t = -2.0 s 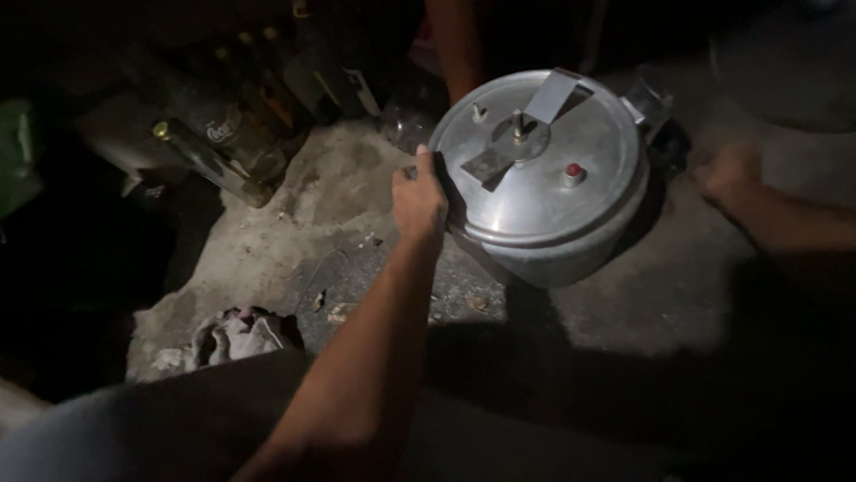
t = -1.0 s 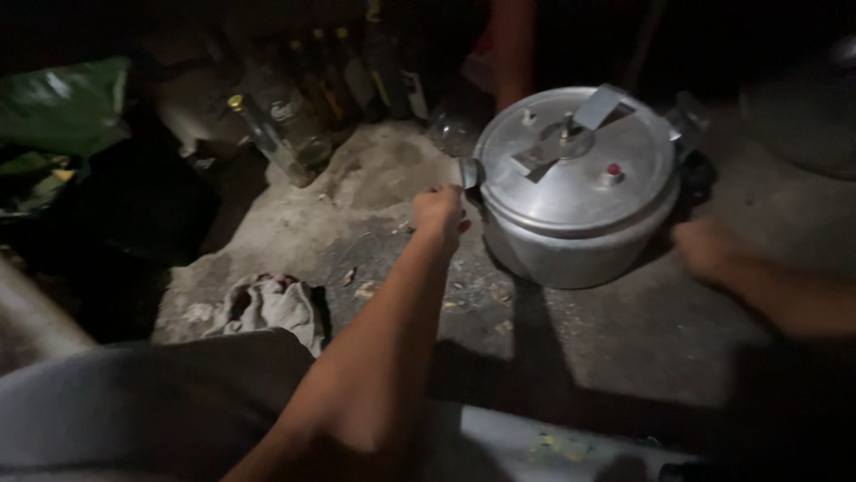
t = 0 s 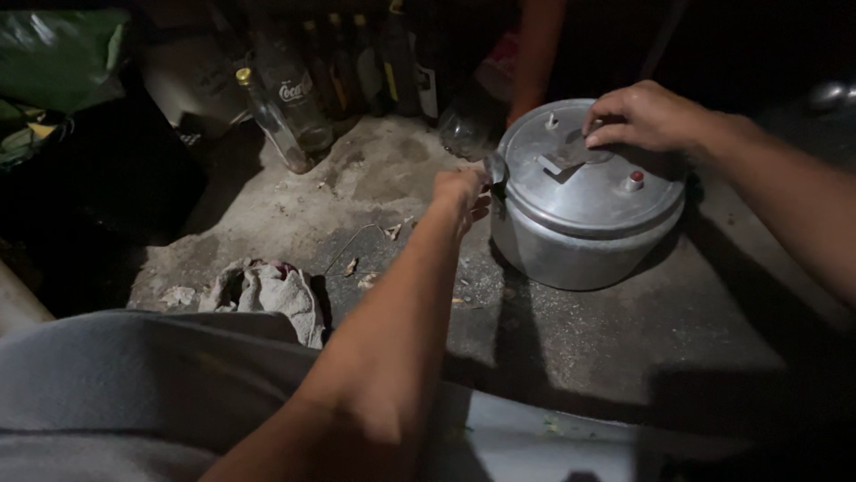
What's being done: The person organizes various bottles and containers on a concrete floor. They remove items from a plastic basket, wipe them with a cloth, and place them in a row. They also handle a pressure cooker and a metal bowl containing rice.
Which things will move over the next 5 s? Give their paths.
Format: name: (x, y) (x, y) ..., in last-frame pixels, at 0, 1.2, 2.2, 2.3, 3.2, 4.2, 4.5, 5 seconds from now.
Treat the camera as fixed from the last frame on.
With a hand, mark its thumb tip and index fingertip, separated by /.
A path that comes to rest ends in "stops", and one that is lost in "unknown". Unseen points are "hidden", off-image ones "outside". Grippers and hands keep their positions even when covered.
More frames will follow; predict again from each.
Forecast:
aluminium pressure cooker pot: (586, 225) (581, 219) (576, 214) (578, 214) (590, 222) (585, 227) (607, 234) (646, 213)
pressure cooker lid with red valve: (591, 166) (656, 128) (804, 120) (802, 121) (601, 156) (601, 163) (626, 170) (678, 153)
left hand: (485, 175)/(488, 177) (482, 173)/(485, 172) (495, 178)/(471, 160) (494, 175)/(471, 158) (518, 164)/(486, 151) (514, 144)/(491, 159) (524, 152)/(506, 144) (582, 142)/(553, 130)
right hand: (591, 146)/(587, 132) (663, 93)/(680, 76) (832, 71)/(840, 80) (823, 72)/(825, 79) (602, 128)/(611, 116) (713, 130)/(711, 141) (718, 137)/(732, 157) (789, 129)/(790, 160)

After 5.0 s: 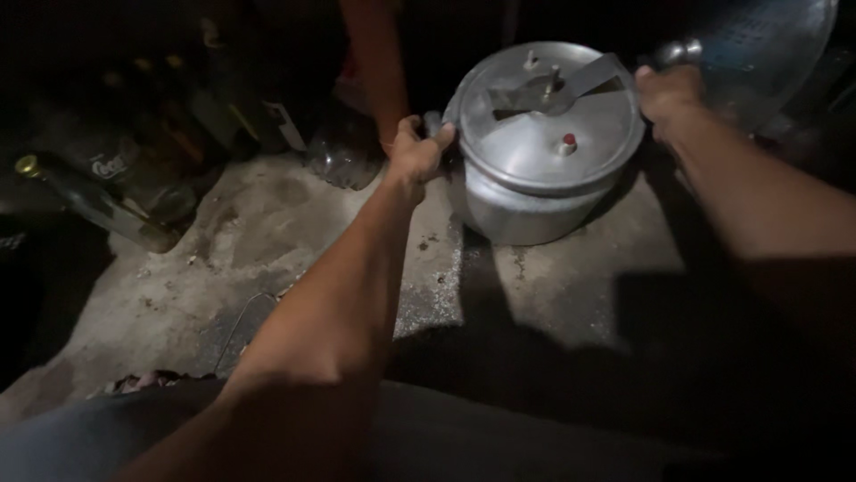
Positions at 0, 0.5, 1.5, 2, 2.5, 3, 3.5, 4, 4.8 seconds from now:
aluminium pressure cooker pot: (538, 181) (548, 168) (555, 177) stops
pressure cooker lid with red valve: (548, 115) (555, 96) (563, 103) stops
plastic Coca-Cola bottle with yellow cap: (350, 120) (350, 120) (350, 120) (350, 120) (314, 110) (291, 201) (284, 184) (488, 142) outside
left hand: (451, 127)/(421, 118) (467, 120)/(432, 110) (346, 231)/(330, 213) (306, 239)/(290, 227) (305, 230)/(289, 217) (305, 217)/(284, 222) (366, 224)/(278, 188) (452, 226)/(379, 121) (458, 169)/(410, 69)
right hand: (641, 69)/(649, 99) (644, 59)/(651, 77) (406, 214)/(405, 188) (377, 168)/(392, 166) (323, 114)/(328, 134) (342, 230)/(358, 241) (390, 276)/(400, 210) (601, 32)/outside outside

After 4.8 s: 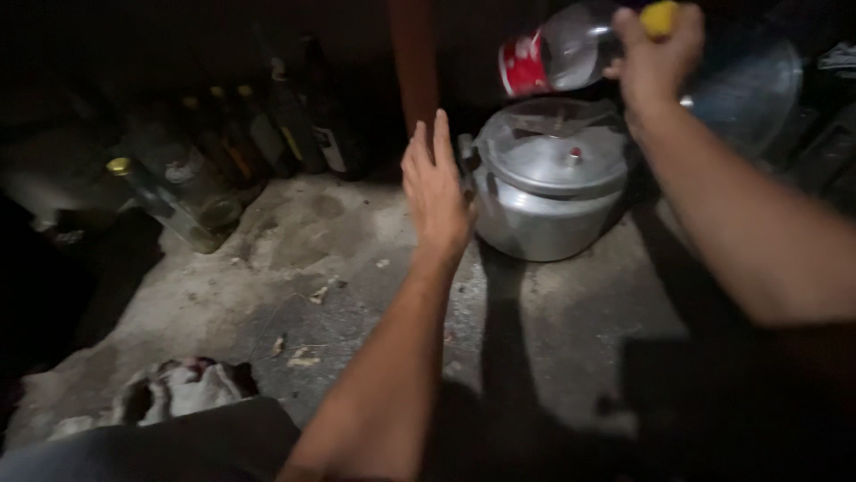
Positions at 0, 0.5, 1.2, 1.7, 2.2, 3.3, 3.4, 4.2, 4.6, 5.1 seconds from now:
plastic Coca-Cola bottle with yellow cap: (562, 56) (515, 80) (510, 68) (505, 80) (406, 88) outside outside outside stops
grey-white cloth rag: (181, 392) (181, 392) (181, 392) (181, 392) (181, 392) (181, 392) (181, 392) (225, 476) (163, 437) (130, 460)
left hand: (473, 196)/(439, 112) (445, 215)/(402, 145) (431, 219)/(392, 158) (428, 219)/(388, 164) (431, 180)/(364, 115) outside outside outside outside (107, 474)/(51, 442)
right hand: (626, 17)/(659, 9) (550, 41)/(567, 33) (537, 26)/(552, 7) (539, 26)/(556, 6) (386, 110)/(386, 90) outside (16, 384)/outside (215, 462)/(219, 419) (169, 400)/(178, 401) (112, 414)/(127, 412)

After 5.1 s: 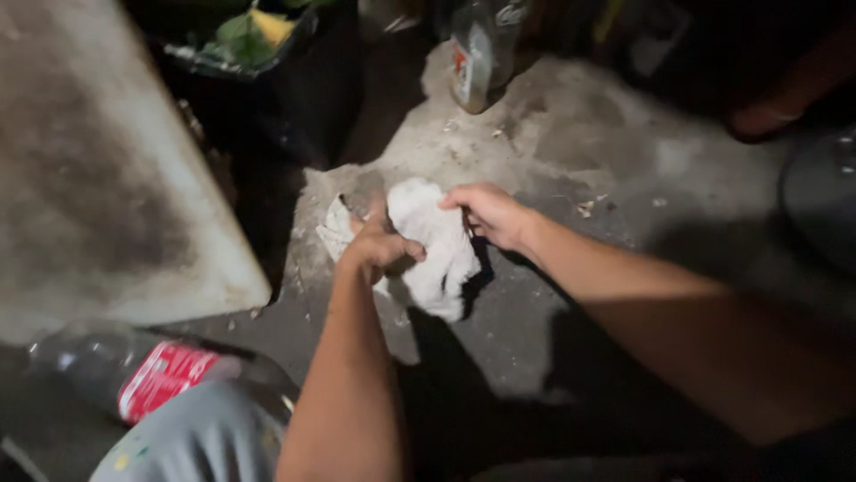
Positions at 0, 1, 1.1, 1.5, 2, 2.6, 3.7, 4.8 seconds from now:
grey-white cloth rag: (421, 248) (251, 205) (215, 213) outside stops
dark glass bottle with white label: (658, 47) (658, 47) (658, 47) (658, 47) (658, 47) (658, 47) (655, 111) (488, 161)
left hand: (422, 250)/(378, 199) (131, 212)/(161, 210) (1, 212)/(26, 227) (55, 138)/(54, 143) (451, 136)/(442, 125) (575, 113)/(560, 108) (537, 102)/(521, 98) outside
right hand: (445, 204)/(441, 209) (218, 176)/(222, 172) (214, 177)/(221, 168) (296, 164)/(285, 149) (533, 114)/(527, 100) (725, 36)/(722, 30) (735, 0)/outside (443, 100)/(431, 32)

